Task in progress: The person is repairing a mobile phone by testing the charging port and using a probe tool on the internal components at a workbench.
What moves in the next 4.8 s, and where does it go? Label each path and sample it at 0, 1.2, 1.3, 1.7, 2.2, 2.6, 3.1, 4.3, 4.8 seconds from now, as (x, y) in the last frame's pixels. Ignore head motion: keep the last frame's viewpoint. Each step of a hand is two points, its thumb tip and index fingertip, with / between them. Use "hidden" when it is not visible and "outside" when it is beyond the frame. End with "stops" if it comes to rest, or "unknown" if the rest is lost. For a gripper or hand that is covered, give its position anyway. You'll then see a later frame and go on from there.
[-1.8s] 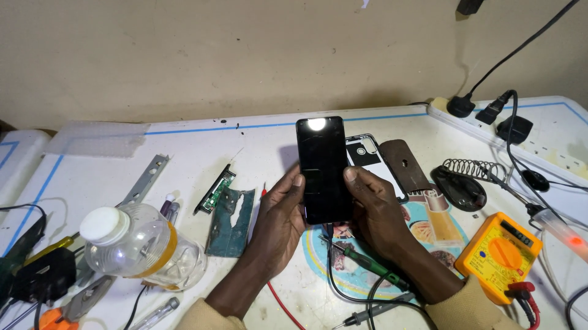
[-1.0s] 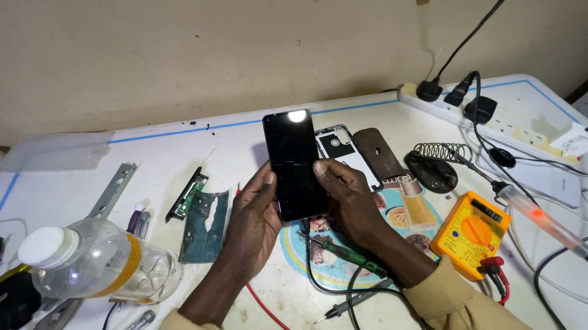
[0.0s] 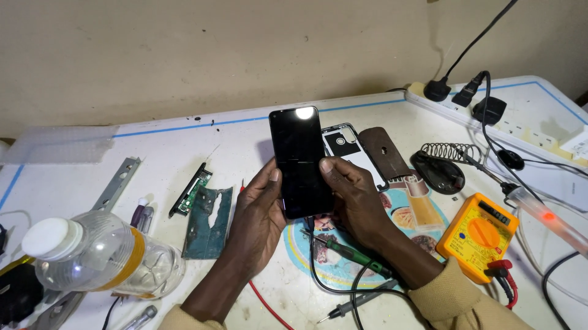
black smartphone: (300, 162) (301, 162) (301, 162) (301, 162) (300, 162) (301, 163) (301, 164) (296, 175) (296, 174)
left hand: (278, 171)/(287, 146) (277, 170)/(287, 146) (280, 171)/(288, 146) (293, 185)/(294, 150) (299, 192)/(293, 154) (294, 189)/(295, 151) (293, 191)/(294, 154) (310, 196)/(289, 144) (313, 196)/(287, 143)
right hand: (323, 163)/(312, 168) (323, 164)/(310, 167) (325, 164)/(310, 163) (315, 189)/(307, 173) (314, 183)/(307, 173) (312, 182)/(307, 172) (312, 181)/(308, 174) (318, 165)/(317, 173) (319, 163)/(316, 177)

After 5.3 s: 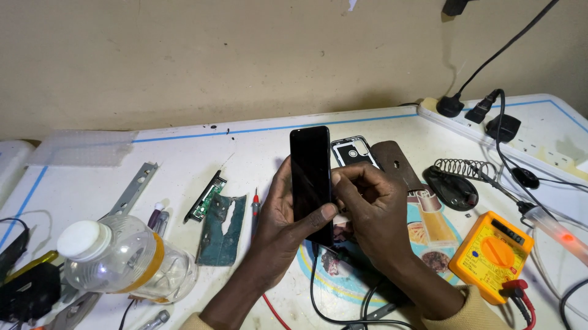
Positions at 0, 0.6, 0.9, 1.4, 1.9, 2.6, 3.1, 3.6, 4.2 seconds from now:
black smartphone: (311, 185) (313, 185) (312, 185) (311, 184) (312, 185) (312, 186) (313, 185) (316, 184) (304, 170)
left hand: (330, 209)/(301, 152) (332, 208)/(299, 154) (331, 207)/(299, 155) (329, 206)/(299, 154) (331, 207)/(297, 156) (331, 208)/(301, 156) (331, 210)/(298, 157) (322, 205)/(300, 158) (311, 226)/(280, 149)
right hand: (335, 174)/(331, 188) (335, 176)/(331, 185) (335, 176)/(330, 187) (334, 176)/(329, 185) (334, 176)/(329, 186) (336, 178)/(332, 191) (339, 173)/(336, 192) (347, 173)/(338, 182) (335, 176)/(314, 171)

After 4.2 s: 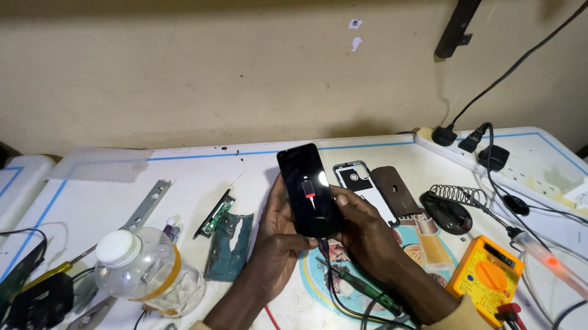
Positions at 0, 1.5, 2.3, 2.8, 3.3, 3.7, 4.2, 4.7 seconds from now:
black smartphone: (310, 191) (318, 176) (324, 178) (323, 180) (319, 182) (298, 175) (301, 177) (309, 180)
black charging cable: (340, 303) (340, 303) (340, 303) (340, 303) (340, 303) (340, 279) (337, 282) (332, 289)
left hand: (315, 244)/(288, 171) (322, 231)/(303, 165) (323, 232)/(309, 165) (324, 233)/(303, 166) (320, 236)/(300, 165) (305, 197)/(280, 161) (303, 196)/(285, 164) (315, 212)/(293, 166)

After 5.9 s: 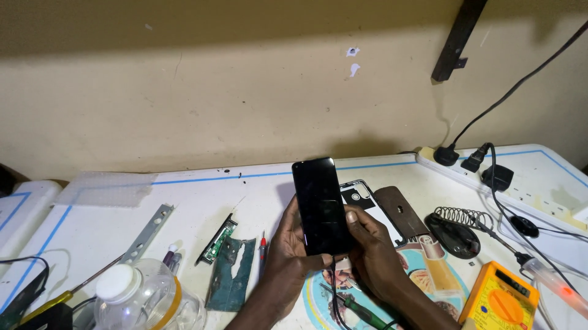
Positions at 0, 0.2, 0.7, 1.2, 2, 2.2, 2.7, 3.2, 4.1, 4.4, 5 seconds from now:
black smartphone: (321, 206) (320, 206) (321, 206) (320, 206) (298, 201) (302, 202) (299, 205) (297, 212) (314, 221) (312, 222) (309, 228)
black charging cable: (339, 318) (339, 318) (339, 318) (339, 318) (350, 305) (348, 303) (358, 319) (346, 329) stops
small SIM card tray: (371, 223) (371, 223) (371, 223) (371, 223) (371, 223) (371, 223) (371, 223) (371, 224) (369, 219) (365, 220) (346, 224)
left hand: (334, 260)/(303, 192) (334, 260)/(305, 192) (332, 261)/(306, 192) (330, 260)/(305, 193) (310, 223)/(301, 198) (309, 223)/(302, 197) (306, 224)/(298, 197) (302, 220)/(297, 201) (326, 246)/(295, 204) (321, 244)/(291, 205) (318, 249)/(302, 215)
right hand: (346, 212)/(327, 212) (345, 213)/(327, 214) (346, 212)/(326, 209) (345, 213)/(327, 212) (327, 242)/(333, 234) (333, 243)/(339, 248) (335, 250)/(351, 263) (372, 215)/(378, 222) (384, 218)/(381, 223) (376, 218)/(378, 220) (352, 231)/(357, 230)

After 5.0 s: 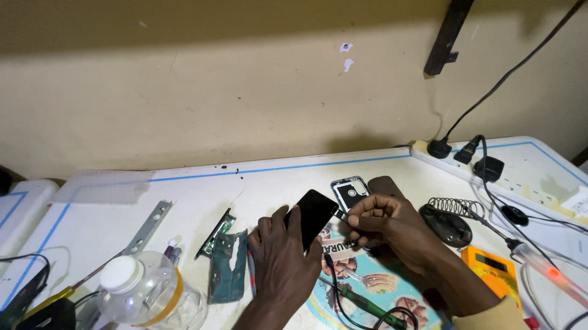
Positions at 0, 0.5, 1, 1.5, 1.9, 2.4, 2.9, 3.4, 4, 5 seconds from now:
small SIM card tray: (342, 215) (331, 230) (334, 225) (333, 223) (333, 223) (333, 225) (333, 228) (347, 240) (348, 252) (346, 251)
white and black phone back cover: (354, 197) (354, 197) (354, 197) (354, 197) (354, 197) (354, 197) (354, 197) (360, 214) (356, 207) (356, 207)
left hand: (315, 241)/(299, 208) (323, 225)/(331, 216) (330, 229)/(328, 226) (329, 229)/(327, 223) (330, 231)/(330, 222) (331, 233)/(334, 224) (332, 237)/(337, 227) (338, 242)/(345, 242) (340, 255)/(345, 261) (343, 258)/(341, 259)
right hand: (348, 222)/(352, 221) (340, 232)/(342, 231) (345, 226)/(348, 224) (349, 220)/(345, 216) (348, 223)/(341, 215) (341, 225)/(339, 216) (337, 227)/(337, 224) (379, 212)/(388, 219) (373, 243)/(369, 244) (355, 248)/(348, 245)

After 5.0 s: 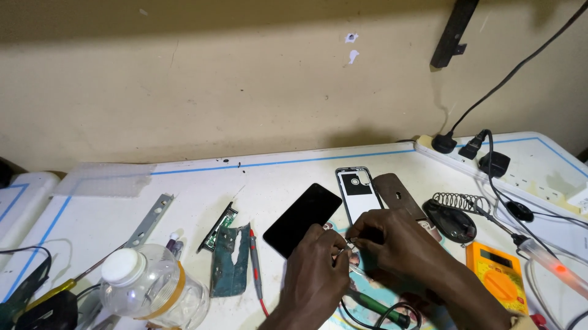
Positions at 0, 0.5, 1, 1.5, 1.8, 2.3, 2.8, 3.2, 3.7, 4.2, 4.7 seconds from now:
right hand: (359, 242)/(353, 239) (360, 251)/(354, 255) (359, 243)/(360, 251) (358, 242)/(356, 247) (356, 245)/(357, 254) (357, 246)/(350, 245) (360, 244)/(358, 247) (357, 245)/(356, 253) (366, 246)/(360, 248) (365, 247)/(362, 253) (356, 246)/(359, 253)

